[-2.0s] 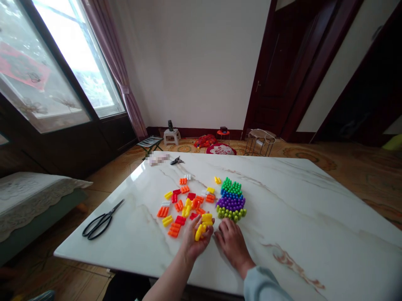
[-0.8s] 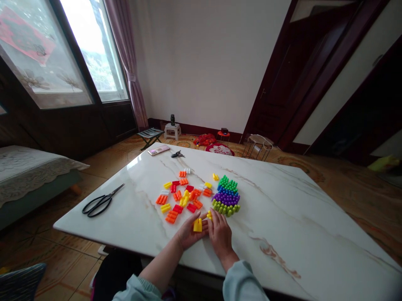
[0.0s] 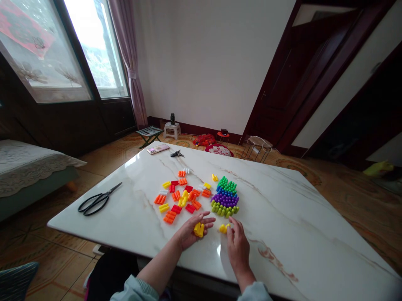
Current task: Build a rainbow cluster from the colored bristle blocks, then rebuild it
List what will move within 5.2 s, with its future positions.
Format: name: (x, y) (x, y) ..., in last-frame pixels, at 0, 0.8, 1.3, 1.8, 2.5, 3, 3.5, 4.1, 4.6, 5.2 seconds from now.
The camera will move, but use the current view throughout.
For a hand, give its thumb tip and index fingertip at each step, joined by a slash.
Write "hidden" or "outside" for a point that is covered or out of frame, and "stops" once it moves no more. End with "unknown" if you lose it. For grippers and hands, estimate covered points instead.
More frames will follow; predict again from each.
yellow bristle block: (224, 228) (235, 218) (235, 218) (235, 218) (235, 218) (235, 218) (235, 218) (233, 219) stops
yellow bristle block: (199, 230) (200, 229) (200, 229) (209, 222) (221, 228) (224, 224) (223, 217) stops
left hand: (203, 215)/(209, 213) (204, 215)/(208, 212) (204, 217)/(208, 212) (207, 225)/(210, 212) (207, 224)/(211, 213) (207, 223)/(210, 213) (206, 221)/(210, 212) (206, 220)/(210, 212) (206, 220)/(209, 212) (217, 185)/(221, 175)
right hand: (230, 228)/(229, 218) (237, 220)/(241, 212) (201, 232)/(200, 223) (214, 231)/(211, 218) (220, 228)/(223, 219) (220, 231)/(221, 235) (218, 231)/(217, 221) (235, 222)/(237, 214) (213, 235)/(213, 241) (206, 238)/(207, 240)

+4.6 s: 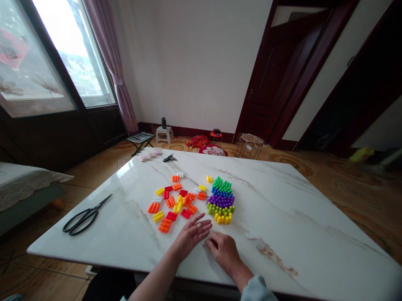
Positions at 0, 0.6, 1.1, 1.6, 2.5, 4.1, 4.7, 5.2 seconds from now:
yellow bristle block: (210, 179) (211, 178) (203, 181) (195, 187) (190, 211) (212, 218) stops
left hand: (202, 225)/(205, 215) (212, 186)/(216, 176) (205, 185)/(206, 183) (198, 190)/(201, 185) (186, 219)/(190, 205) (204, 212)/(207, 210) (203, 226)/(201, 209) (212, 220)/(210, 201)
right hand: (211, 239)/(212, 245) (204, 243)/(206, 245) (205, 241)/(206, 245) (204, 233)/(206, 238) (194, 218)/(191, 204) (184, 222)/(179, 213) (227, 219)/(238, 211) unknown

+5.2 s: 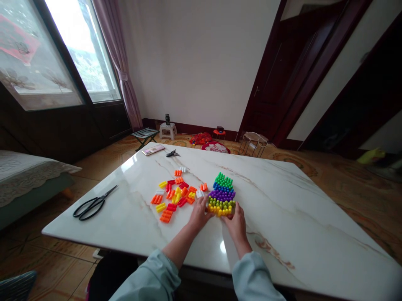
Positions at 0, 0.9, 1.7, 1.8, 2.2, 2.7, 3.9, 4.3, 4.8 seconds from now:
yellow bristle block: (178, 191) (178, 191) (180, 189) (184, 191) (208, 218) (213, 217) (234, 211) (232, 207) (232, 207)
yellow bristle block: (177, 198) (177, 198) (177, 196) (181, 197) (202, 227) (198, 211) (200, 211) (203, 213) (206, 214)
left hand: (212, 213)/(211, 195) (177, 203)/(178, 188) (180, 194)/(184, 187) (187, 197)/(187, 190) (207, 223)/(209, 216) (197, 208)/(198, 205) (200, 212)/(198, 206) (202, 214)/(200, 207) (205, 219)/(201, 213)

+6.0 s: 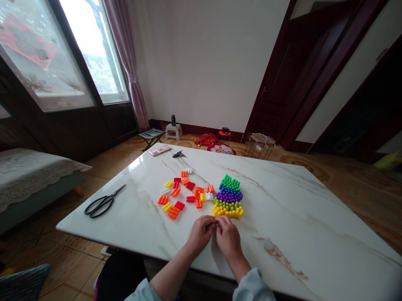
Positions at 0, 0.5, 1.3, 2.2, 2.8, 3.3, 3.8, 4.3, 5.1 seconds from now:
yellow bristle block: (203, 197) (203, 197) (210, 215) (228, 221) (222, 217) hidden hidden hidden hidden
yellow bristle block: (167, 207) (167, 207) (167, 207) (167, 207) (167, 207) (162, 209) (155, 217) (211, 232) (231, 218)
left hand: (214, 226)/(220, 225) (205, 216)/(212, 210) (212, 218)/(215, 212) (217, 230)/(222, 230) (215, 232)/(225, 226) (165, 215)/(176, 205) (156, 220)/(161, 215) (208, 241)/(215, 240) (206, 229)/(211, 228)
right hand: (220, 225)/(214, 220) (217, 224)/(213, 224) (215, 223)/(214, 216) (230, 223)/(229, 220) (224, 227)/(220, 223) (222, 226)/(221, 228) (222, 227)/(221, 228) (218, 233)/(211, 226) (230, 222)/(232, 219)

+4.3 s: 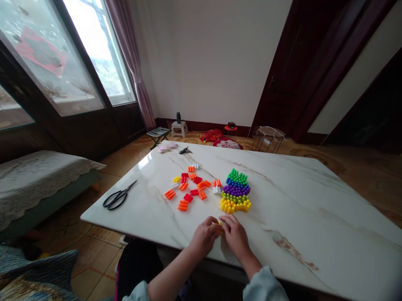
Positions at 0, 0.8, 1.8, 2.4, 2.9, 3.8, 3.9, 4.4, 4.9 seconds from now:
yellow bristle block: (219, 223) (238, 211) (241, 208) hidden hidden hidden hidden hidden hidden
yellow bristle block: (177, 179) (177, 179) (177, 179) (177, 179) (176, 179) (205, 200) (205, 201) (224, 205) (246, 209)
left hand: (216, 232)/(223, 231) (215, 221)/(219, 220) (215, 221)/(220, 221) (206, 217)/(212, 213) (177, 183)/(176, 175) (203, 203)/(205, 202) (202, 203)/(204, 202) (213, 209)/(215, 207) (213, 211)/(217, 212)
right hand: (226, 224)/(219, 218) (238, 214)/(240, 212) (240, 212)/(252, 202) (209, 207)/(206, 207) (202, 209)/(201, 212) (206, 205)/(203, 204) (206, 205)/(203, 204) (227, 208)/(226, 204) (248, 212)/(250, 207)

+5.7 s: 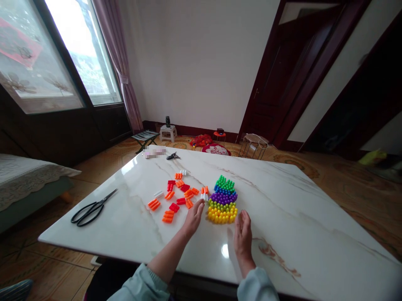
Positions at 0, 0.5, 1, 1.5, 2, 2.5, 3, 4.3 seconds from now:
left hand: (203, 204)/(205, 200) (211, 198)/(209, 192) (216, 197)/(215, 192) (216, 197)/(213, 189) (204, 219)/(203, 208) (207, 228)/(213, 225) (213, 234)/(218, 226) (178, 218)/(179, 204)
right hand: (238, 219)/(243, 211) (235, 209)/(242, 203) (230, 204)/(238, 198) (233, 203)/(240, 197) (244, 207)/(248, 202) (228, 225)/(226, 229) (226, 225)/(224, 225) (231, 219)/(235, 217)

